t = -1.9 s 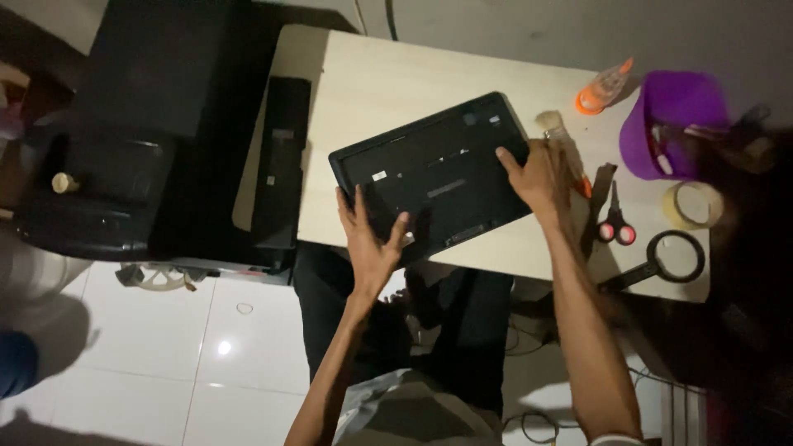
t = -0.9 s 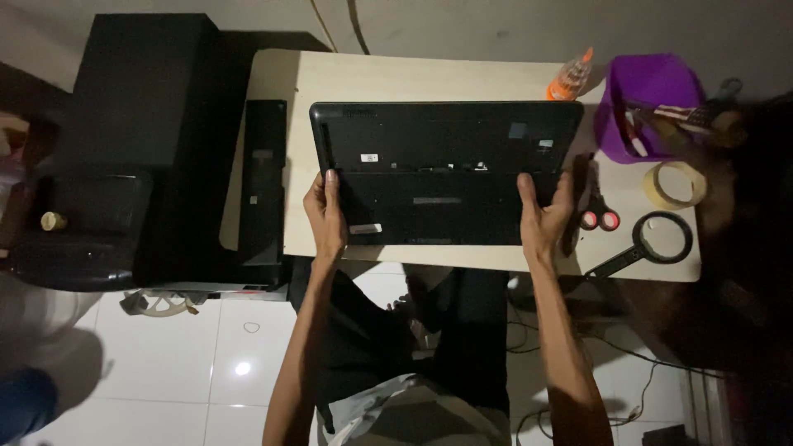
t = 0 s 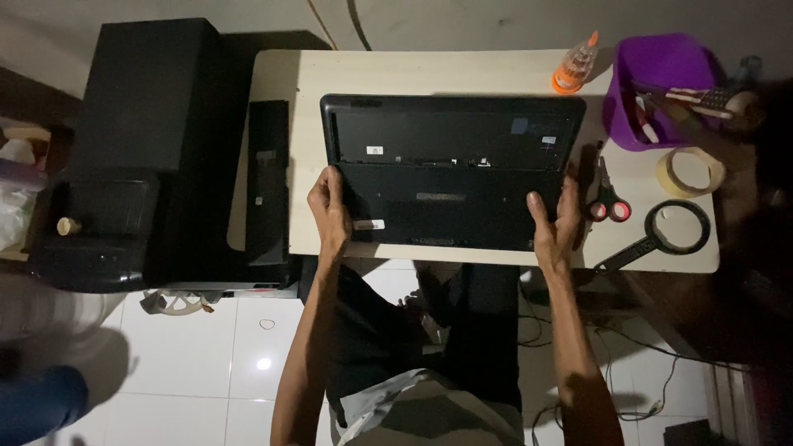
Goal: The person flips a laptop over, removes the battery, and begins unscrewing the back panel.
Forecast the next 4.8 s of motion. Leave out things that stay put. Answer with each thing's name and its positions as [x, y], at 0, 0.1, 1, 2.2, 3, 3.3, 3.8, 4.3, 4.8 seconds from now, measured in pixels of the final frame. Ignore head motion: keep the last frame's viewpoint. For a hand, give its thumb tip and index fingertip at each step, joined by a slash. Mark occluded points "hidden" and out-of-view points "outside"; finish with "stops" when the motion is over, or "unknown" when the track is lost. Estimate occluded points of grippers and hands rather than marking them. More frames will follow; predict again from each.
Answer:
black laptop: [449, 171] [445, 173] [447, 176] [441, 188] [450, 180] [451, 177] [444, 177] stops
right hand: [534, 194]/[550, 170] [534, 198]/[550, 171] [532, 203]/[552, 170] [540, 229]/[570, 190] [545, 215]/[571, 178] [550, 216]/[577, 177] [542, 210]/[567, 172] stops

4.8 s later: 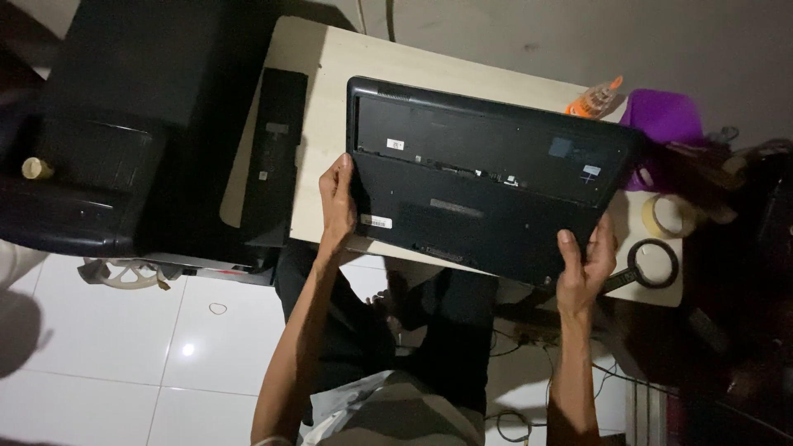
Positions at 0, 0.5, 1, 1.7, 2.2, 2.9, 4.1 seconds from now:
black laptop: [477, 180] [475, 179] [433, 173] [430, 172] [422, 172] [435, 172] [438, 174]
small yellow-handled screwdriver: hidden hidden hidden [545, 212] [540, 210] [550, 217] [562, 215]
left hand: [350, 157]/[362, 181] [358, 158]/[366, 173] [338, 151]/[343, 175] [337, 151]/[340, 179] [327, 158]/[331, 169] [336, 158]/[338, 177] [343, 150]/[349, 173]
right hand: [569, 230]/[590, 197] [563, 232]/[592, 209] [515, 213]/[540, 190] [618, 221]/[624, 207] [538, 220]/[545, 216] [552, 215]/[549, 225] [591, 226]/[588, 227]

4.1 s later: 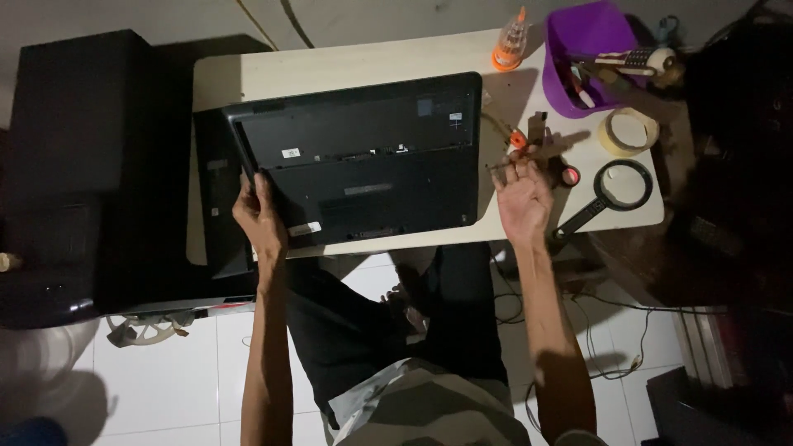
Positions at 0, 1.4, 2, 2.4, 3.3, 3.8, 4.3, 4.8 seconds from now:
small yellow-handled screwdriver: [503, 165] [516, 139] [512, 142] [559, 137] [634, 160] [542, 158] [614, 172] [563, 196]
flat brown knife: [539, 139] hidden [538, 123] [545, 154] stops
black and red scissors: [561, 168] [561, 168] [584, 157] [580, 157] stops
right hand: [535, 167]/[530, 169] [515, 133]/[524, 136] [512, 144]/[512, 141] [551, 132]/[558, 131] [614, 162]/[624, 155] [527, 158]/[533, 155] [595, 166]/[601, 163] [549, 200]/[553, 186]

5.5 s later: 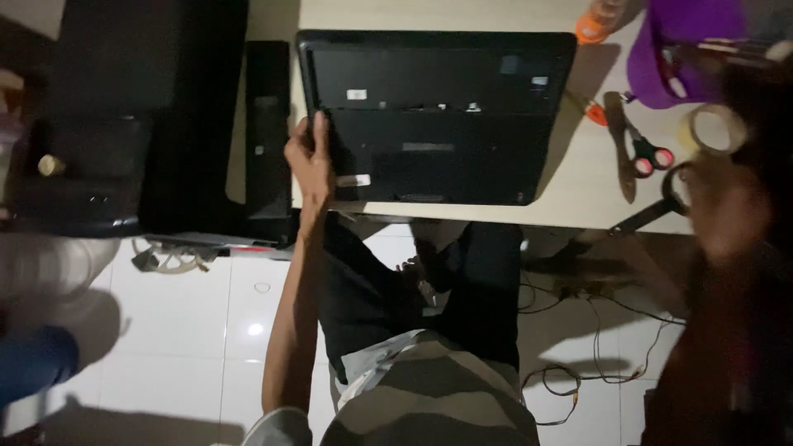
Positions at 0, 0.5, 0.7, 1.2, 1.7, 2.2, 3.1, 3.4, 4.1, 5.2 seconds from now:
black laptop: [431, 118] [434, 117] [437, 116] [445, 114] [451, 119] [460, 122] [465, 137] [457, 137] [439, 141] [458, 140]
small yellow-handled screwdriver: hidden hidden hidden [566, 146] [577, 151] [595, 154] [618, 163] [609, 164] [584, 169] [603, 162]
left hand: [318, 117]/[325, 136] [307, 122]/[317, 148] [304, 122]/[315, 148] [314, 126]/[334, 140] [320, 124]/[343, 122] [325, 129]/[347, 133] [317, 125]/[341, 132] stops
right hand: [692, 164]/[703, 175] [687, 151]/[693, 143] [625, 139]/[615, 138] [551, 133]/[550, 145] [558, 141]/[557, 161] [577, 146]/[582, 169] [608, 174]/[618, 165] [604, 171]/[591, 158] [573, 181]/[559, 161] [589, 167]/[570, 147]

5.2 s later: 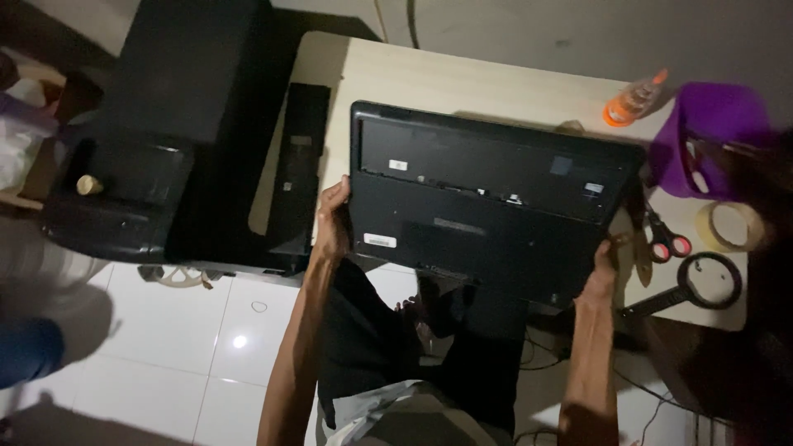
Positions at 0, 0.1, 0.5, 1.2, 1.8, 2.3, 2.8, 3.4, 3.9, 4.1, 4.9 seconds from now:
black laptop: [481, 202] [486, 201] [486, 199] [477, 200] [470, 200] [455, 199] [462, 202] [470, 204] [492, 199] [493, 197] [492, 186]
small yellow-handled screwdriver: [621, 240] [626, 242] [626, 241] [617, 241] [606, 242] [583, 244] [603, 247] [612, 245] [632, 243] [632, 241] [630, 231]
left hand: [349, 168]/[368, 183] [351, 168]/[371, 184] [352, 166]/[369, 188] [357, 166]/[373, 182] [364, 165]/[376, 188] [351, 168]/[358, 183] [345, 174]/[354, 180] [342, 190]/[357, 180] [353, 195]/[377, 179] [352, 198]/[380, 185] [357, 193]/[385, 176]
right hand: [606, 244]/[588, 219] [609, 245]/[592, 216] [619, 246]/[606, 220] [599, 247]/[579, 224] [589, 246]/[574, 226] [570, 244]/[550, 235] [583, 246]/[562, 248] [598, 250]/[580, 225] [619, 246]/[606, 228] [613, 240]/[616, 218] [601, 233]/[600, 204]

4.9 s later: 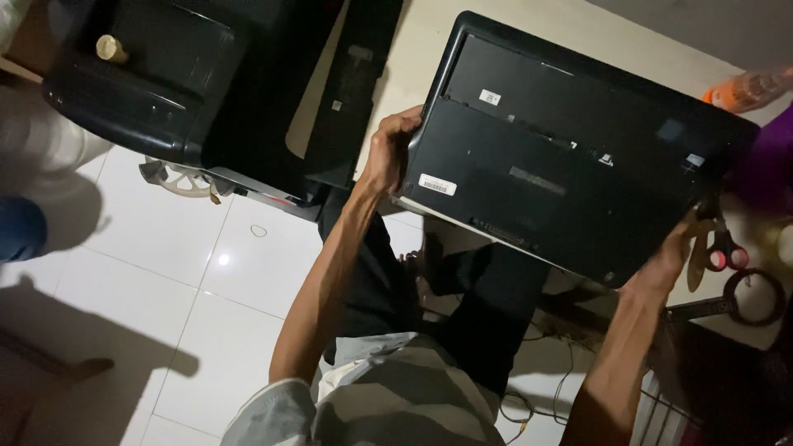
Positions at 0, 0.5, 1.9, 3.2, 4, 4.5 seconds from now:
black laptop: [567, 149] [568, 149] [558, 152] [559, 151] [560, 145] [545, 139]
small yellow-handled screwdriver: [701, 228] [703, 227] [692, 223] [685, 220] [689, 220] [686, 199]
left hand: [414, 125]/[447, 112] [414, 124]/[445, 112] [429, 126]/[458, 126] [414, 127]/[451, 117] [411, 121]/[445, 123] [420, 118]/[452, 109]
right hand: [670, 224]/[672, 193] [678, 223]/[683, 194] [669, 213]/[651, 218] [669, 215]/[655, 207] [660, 209]/[667, 203] [651, 201]/[688, 186]

